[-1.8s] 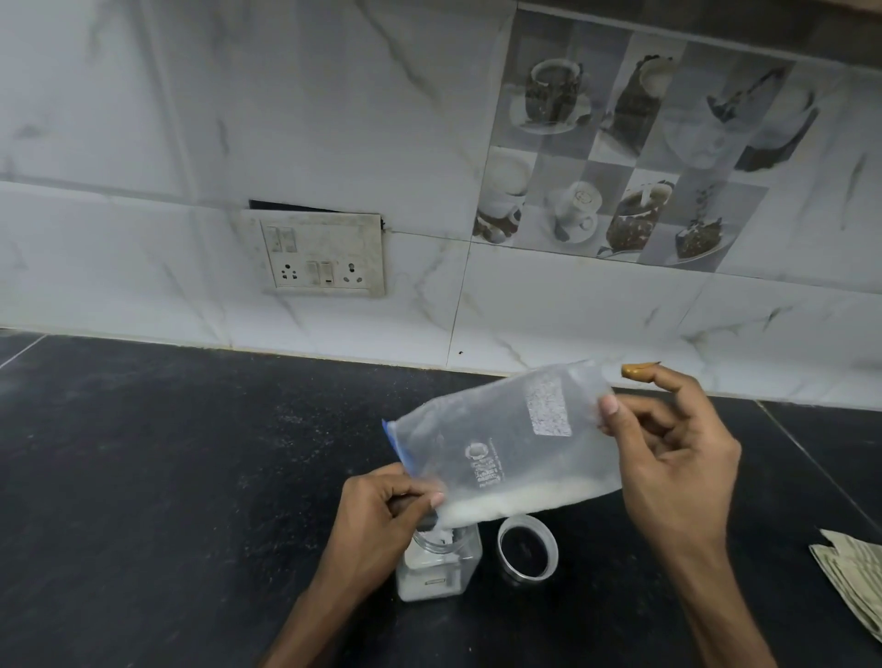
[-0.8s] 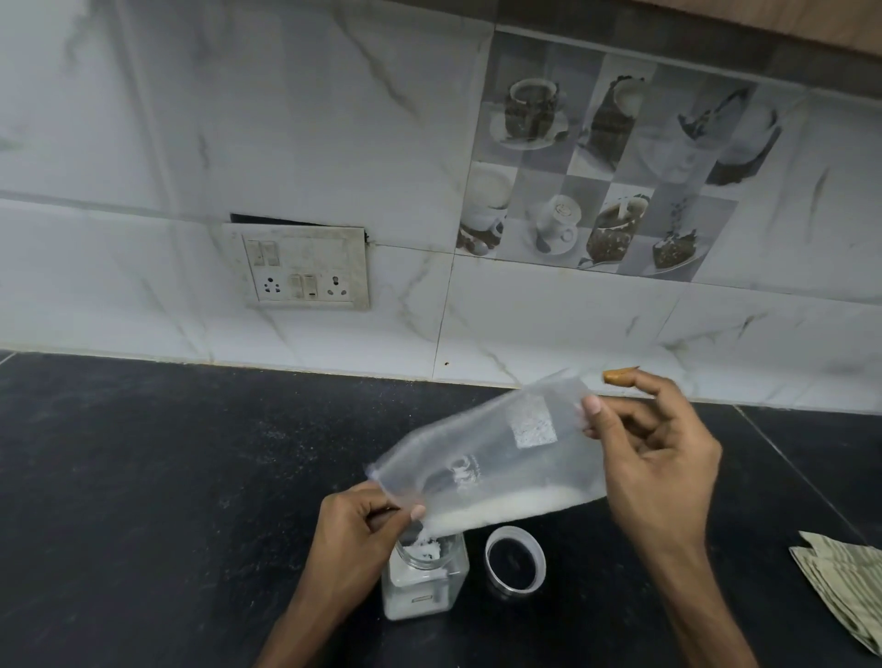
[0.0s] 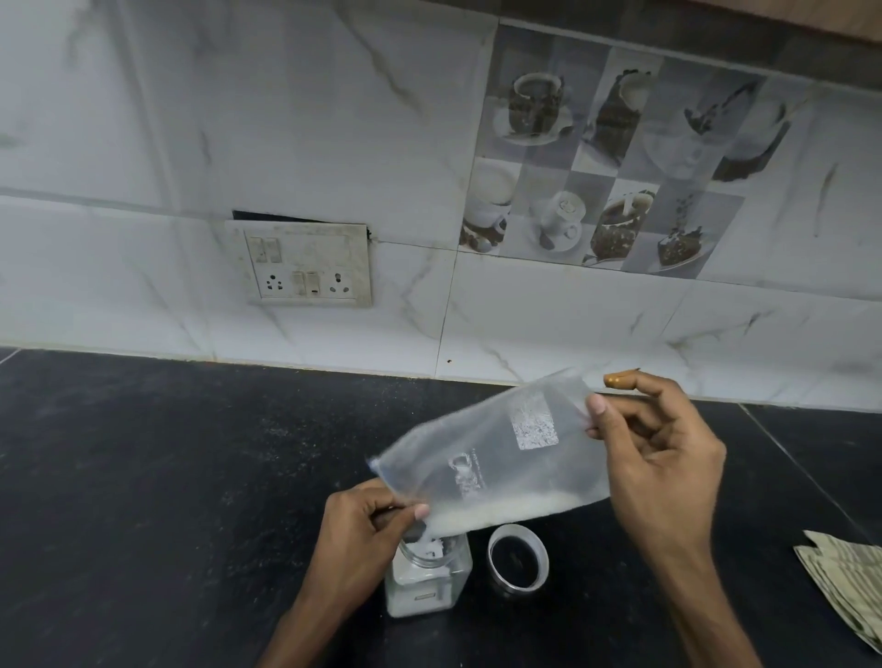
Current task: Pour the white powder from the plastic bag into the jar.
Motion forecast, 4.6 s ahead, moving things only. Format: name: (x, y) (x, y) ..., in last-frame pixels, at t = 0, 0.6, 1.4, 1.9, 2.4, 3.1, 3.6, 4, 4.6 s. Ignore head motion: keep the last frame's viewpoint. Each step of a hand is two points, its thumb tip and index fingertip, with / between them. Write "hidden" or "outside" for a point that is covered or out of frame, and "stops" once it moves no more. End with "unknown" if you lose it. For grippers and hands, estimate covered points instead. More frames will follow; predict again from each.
translucent plastic zip bag: (496, 459) (500, 463) (496, 466) (501, 473) (497, 478) (488, 470) (501, 470) (499, 465) (492, 465)
left hand: (424, 513)/(431, 517) (424, 515)/(427, 526) (425, 520)/(432, 525) (425, 525)/(428, 536) (425, 526)/(434, 535) (421, 524)/(427, 535) (425, 520)/(432, 523) stops
right hand: (590, 399)/(605, 377) (595, 404)/(612, 384) (606, 406)/(622, 393) (604, 413)/(622, 406) (586, 441)/(633, 406) (585, 437)/(626, 404) (590, 429)/(631, 401) (587, 426)/(627, 394) (582, 426)/(620, 396)

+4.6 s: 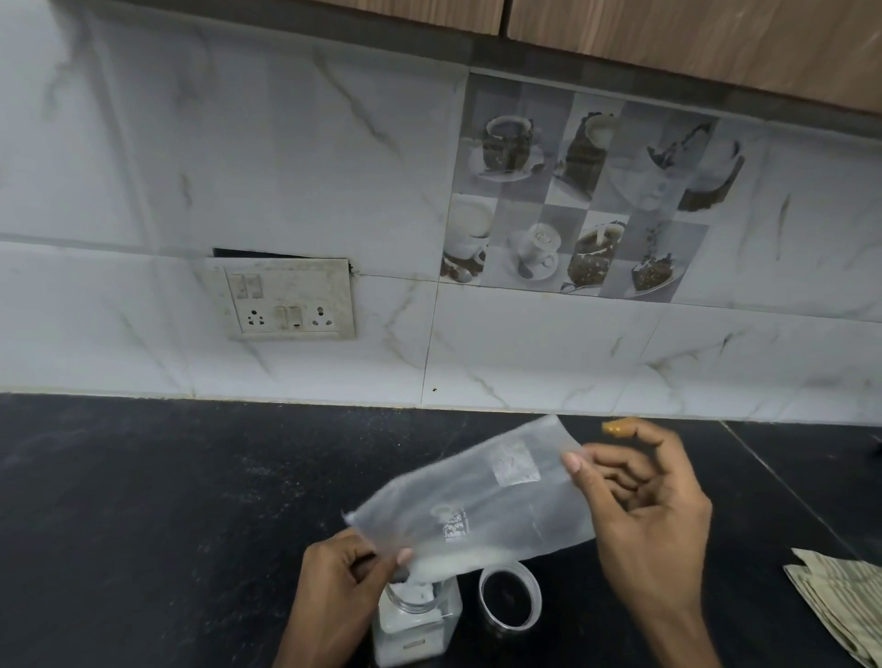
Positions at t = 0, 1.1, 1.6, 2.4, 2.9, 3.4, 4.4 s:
right hand: (564, 462)/(599, 430) (559, 455)/(596, 426) (569, 456)/(604, 430) (566, 463)/(602, 436) (558, 463)/(593, 438) (568, 460)/(607, 437) (559, 465)/(591, 446)

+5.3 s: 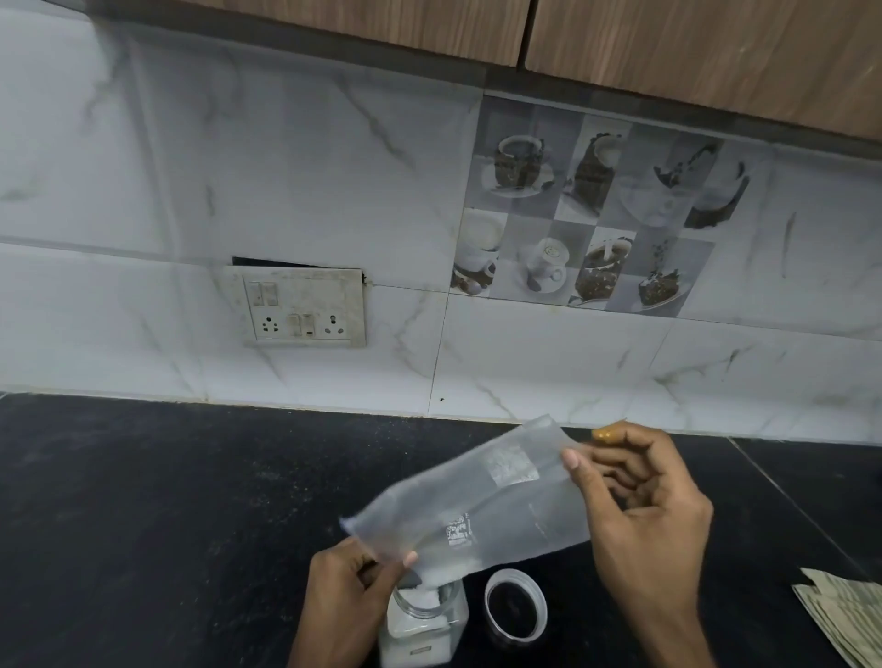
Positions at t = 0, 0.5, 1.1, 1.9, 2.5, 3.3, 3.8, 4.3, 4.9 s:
translucent plastic zip bag: (474, 510) (463, 499) (477, 512) (477, 508) (456, 502) (419, 504) (436, 512) (423, 501) (463, 516)
left hand: (413, 566)/(414, 590) (402, 567)/(406, 572) (413, 569)/(419, 564) (412, 573)/(418, 569) (416, 569)/(422, 563) (407, 579)/(405, 578) (410, 573)/(402, 569) (402, 575)/(405, 571) (399, 574)/(408, 545)
right hand: (560, 458)/(589, 441) (535, 503)/(574, 423) (550, 500)/(584, 467) (555, 488)/(583, 463) (527, 471)/(557, 437) (485, 478)/(503, 438) (506, 475)/(524, 442) (500, 469)/(518, 433) (550, 467)/(572, 438)

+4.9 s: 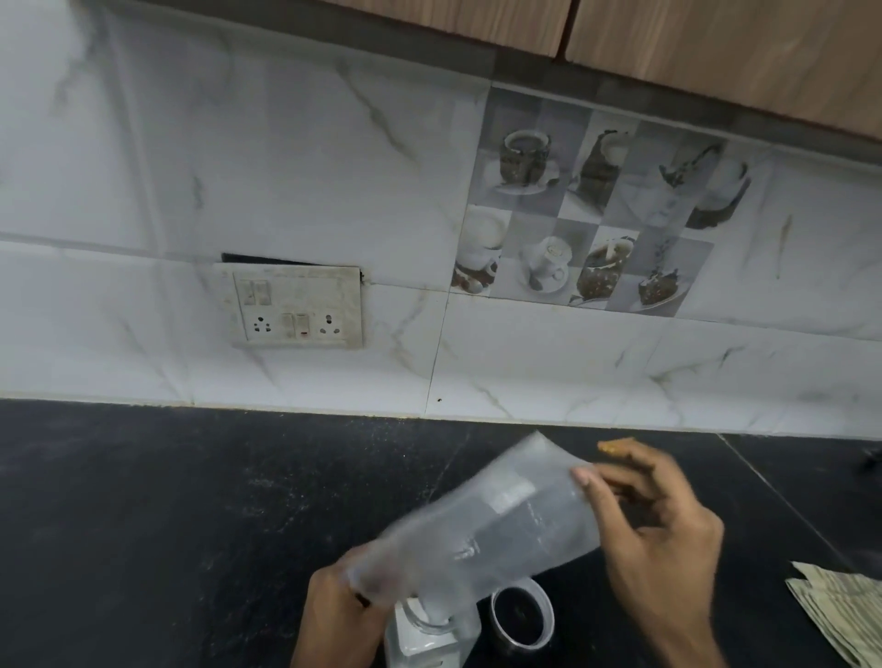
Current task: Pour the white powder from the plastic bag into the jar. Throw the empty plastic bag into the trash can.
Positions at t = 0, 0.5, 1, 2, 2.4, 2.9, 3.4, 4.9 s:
translucent plastic zip bag: (480, 530) (495, 522) (524, 522) (425, 521) (441, 542) (406, 571) (385, 607) outside
left hand: (409, 589)/(420, 559) (425, 562)/(423, 557) (455, 494)/(464, 491) (359, 533)/(363, 474) (363, 512)/(367, 512) (396, 579)/(394, 530) (315, 574)/(355, 582) outside
right hand: (572, 479)/(596, 449) (614, 475)/(641, 458) (597, 571)/(682, 499) (507, 516)/(542, 466) (481, 568)/(502, 462) (427, 563)/(415, 551) (438, 568)/(418, 582) outside

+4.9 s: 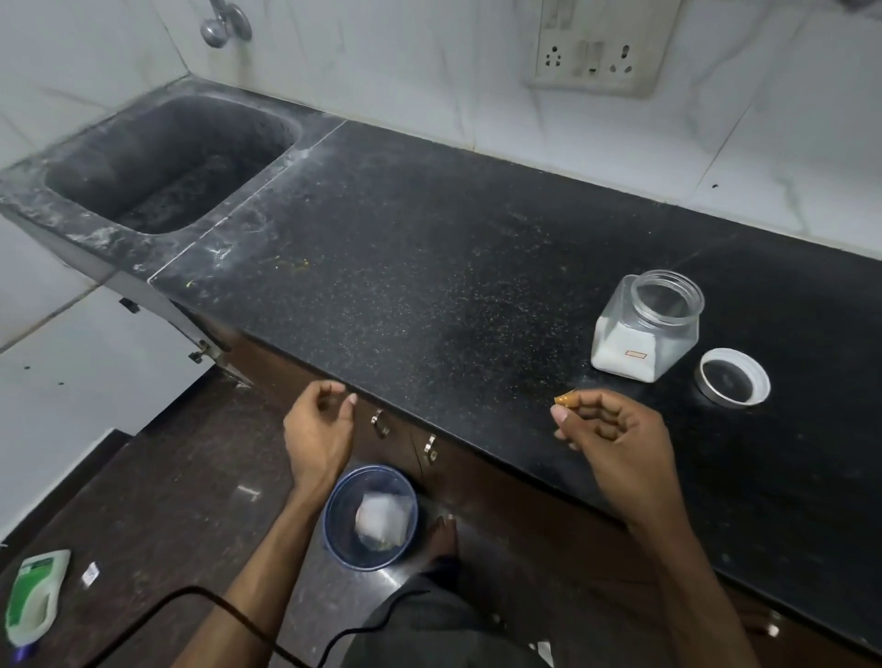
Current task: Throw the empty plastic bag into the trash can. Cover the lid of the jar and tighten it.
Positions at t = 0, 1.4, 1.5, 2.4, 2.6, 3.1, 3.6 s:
round metal-rimmed jar lid: (730, 379) (750, 286) (728, 241) (660, 240) (673, 216) (660, 238) (652, 247)
left hand: (353, 396)/(347, 389) (681, 308)/(679, 219) (679, 297)/(675, 214) (693, 266)/(656, 207) (680, 274)/(652, 212) (655, 280)/(648, 220) (663, 280)/(644, 233)
right hand: (553, 410)/(556, 404) (713, 270)/(762, 267) (688, 238)/(746, 226) (616, 238)/(659, 218) (664, 200)/(711, 160) (634, 234)/(673, 190) (625, 251)/(662, 193)

